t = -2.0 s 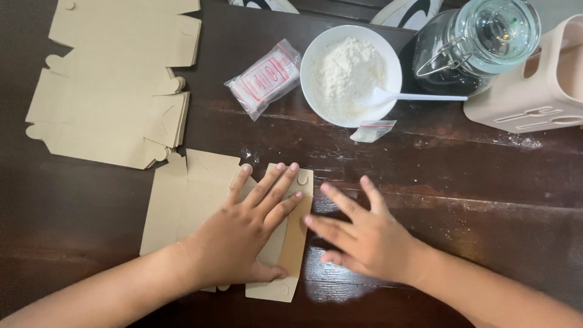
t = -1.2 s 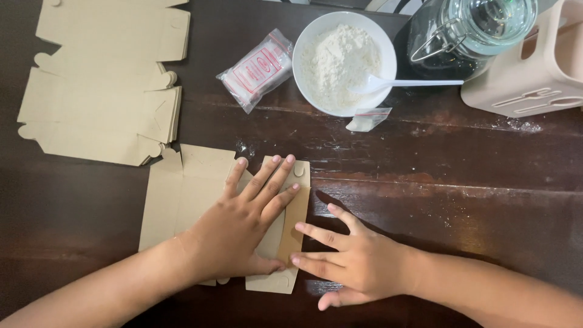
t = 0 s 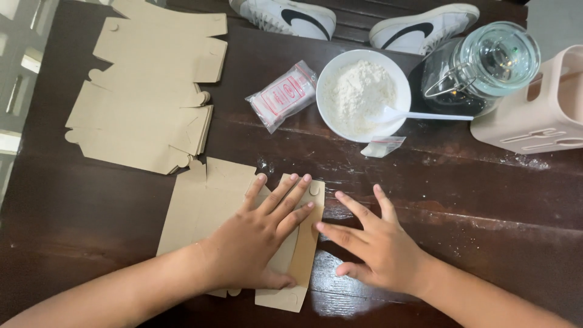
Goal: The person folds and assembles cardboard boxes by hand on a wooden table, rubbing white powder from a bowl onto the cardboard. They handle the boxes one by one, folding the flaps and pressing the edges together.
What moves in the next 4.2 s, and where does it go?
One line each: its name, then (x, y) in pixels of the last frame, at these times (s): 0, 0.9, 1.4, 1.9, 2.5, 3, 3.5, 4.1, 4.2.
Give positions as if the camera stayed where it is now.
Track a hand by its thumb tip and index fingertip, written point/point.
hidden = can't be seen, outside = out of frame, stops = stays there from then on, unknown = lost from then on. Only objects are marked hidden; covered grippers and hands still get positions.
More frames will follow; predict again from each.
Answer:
flat brown cardboard box blank: (239, 232) (239, 233) (248, 223) (248, 221) (247, 220) (247, 218) (247, 220) stops
left hand: (296, 286)/(312, 203) (297, 286)/(313, 205) (300, 280)/(316, 202) (301, 278)/(315, 199) (303, 277)/(314, 198) (300, 275)/(314, 196) (300, 274)/(312, 197) (298, 274)/(309, 194) (293, 275)/(309, 196)
right hand: (338, 272)/(318, 227) (333, 316)/(311, 265) (332, 318)/(311, 269) (324, 316)/(305, 271) (322, 303)/(304, 261) (321, 294)/(303, 254) (321, 323)/(298, 255) outside/(294, 262) (322, 310)/(297, 244)

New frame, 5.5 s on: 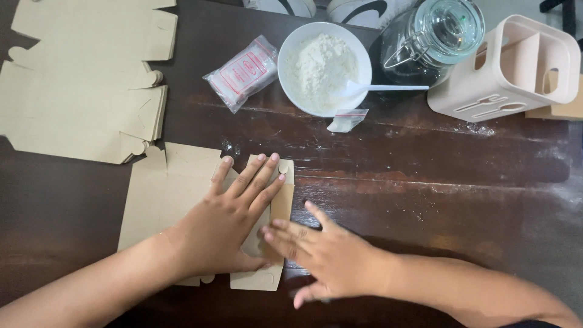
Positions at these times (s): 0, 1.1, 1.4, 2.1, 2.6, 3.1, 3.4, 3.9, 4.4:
flat brown cardboard box blank: (208, 215) (206, 215) (208, 215) (212, 209) (215, 203) (215, 202) (216, 202) (216, 204) (219, 206)
left hand: (277, 266)/(283, 178) (270, 265)/(279, 176) (270, 263)/(280, 176) (273, 261)/(282, 172) (274, 253)/(280, 169) stops
right hand: (293, 306)/(266, 233) (297, 263)/(277, 204) (296, 295)/(268, 242) (294, 269)/(270, 227) (286, 286)/(270, 252) (292, 227)/(283, 214) (289, 245)/(284, 237) (296, 253)/(278, 241) (292, 253)/(283, 242)

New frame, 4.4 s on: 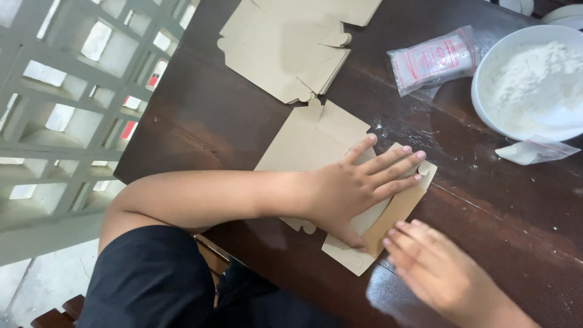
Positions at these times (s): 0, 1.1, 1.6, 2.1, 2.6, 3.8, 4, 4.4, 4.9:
flat brown cardboard box blank: (339, 184) (340, 184) (343, 185) (343, 181) (342, 182) (346, 169) (348, 168) (351, 164) (350, 163)
left hand: (364, 252)/(418, 177) (367, 254)/(422, 177) (369, 254)/(425, 176) (368, 247)/(424, 173) (369, 251)/(426, 173) (372, 236)/(435, 161) (380, 234)/(436, 161) (396, 243)/(443, 157) (395, 242)/(437, 157)
right hand: (394, 266)/(389, 250) (422, 240)/(413, 225) (411, 272)/(394, 251) (405, 261)/(402, 241) (426, 227)/(416, 209) (420, 221)/(418, 213) (436, 200)/(430, 184) (428, 224)/(422, 202) (439, 198)/(436, 172)

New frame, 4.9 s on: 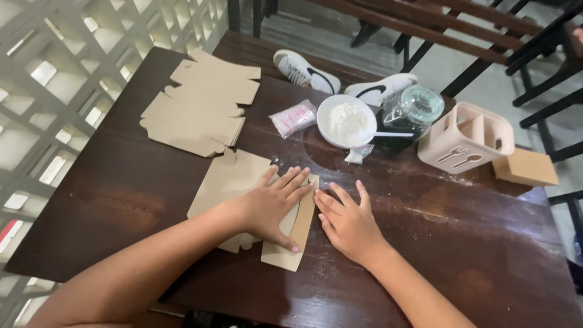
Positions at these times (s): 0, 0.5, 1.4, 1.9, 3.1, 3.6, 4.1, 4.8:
flat brown cardboard box blank: (253, 208) (258, 203) (249, 239) (253, 249) (307, 248) (307, 254) (287, 244) (288, 244)
left hand: (302, 254)/(310, 186) (305, 252)/(315, 183) (303, 225)/(274, 173) (283, 222)/(291, 206) (290, 191)/(314, 181) (300, 210)/(319, 199) (292, 222)/(320, 209) (319, 222)/(315, 203)
right hand: (322, 216)/(314, 198) (331, 222)/(318, 212) (321, 253)/(323, 227) (337, 228)/(337, 209) (328, 227)/(332, 197) (319, 234)/(319, 223) (317, 231)/(323, 199) (316, 216)/(330, 180)

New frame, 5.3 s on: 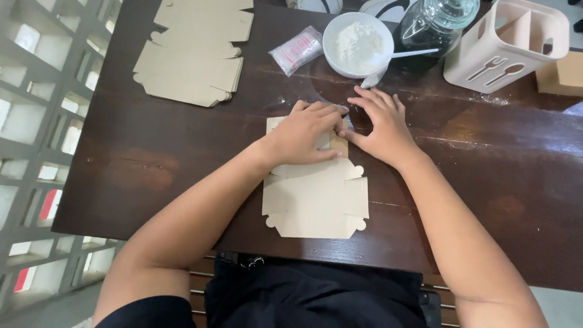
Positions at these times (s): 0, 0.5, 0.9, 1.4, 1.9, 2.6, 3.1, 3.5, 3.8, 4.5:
left hand: (341, 157)/(336, 135) (342, 154)/(341, 124) (342, 152)/(339, 125) (341, 157)/(337, 127) stops
right hand: (338, 135)/(350, 100) (346, 162)/(344, 147) (327, 175)/(349, 140) (329, 162)/(349, 126) (329, 174)/(349, 141) (324, 173)/(346, 139) (327, 178)/(345, 143) (326, 173)/(345, 136) (342, 157)/(344, 129) (327, 160)/(342, 126)

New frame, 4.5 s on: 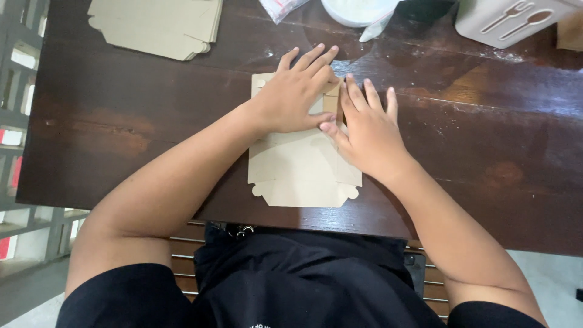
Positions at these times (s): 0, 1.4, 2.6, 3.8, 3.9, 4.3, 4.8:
left hand: (335, 117)/(331, 82) (331, 114)/(323, 80) stops
right hand: (322, 122)/(340, 82) (316, 126)/(336, 81) (314, 114)/(337, 72) (310, 118)/(335, 76) (311, 113)/(334, 71) (314, 136)/(336, 94) (312, 128)/(335, 87)

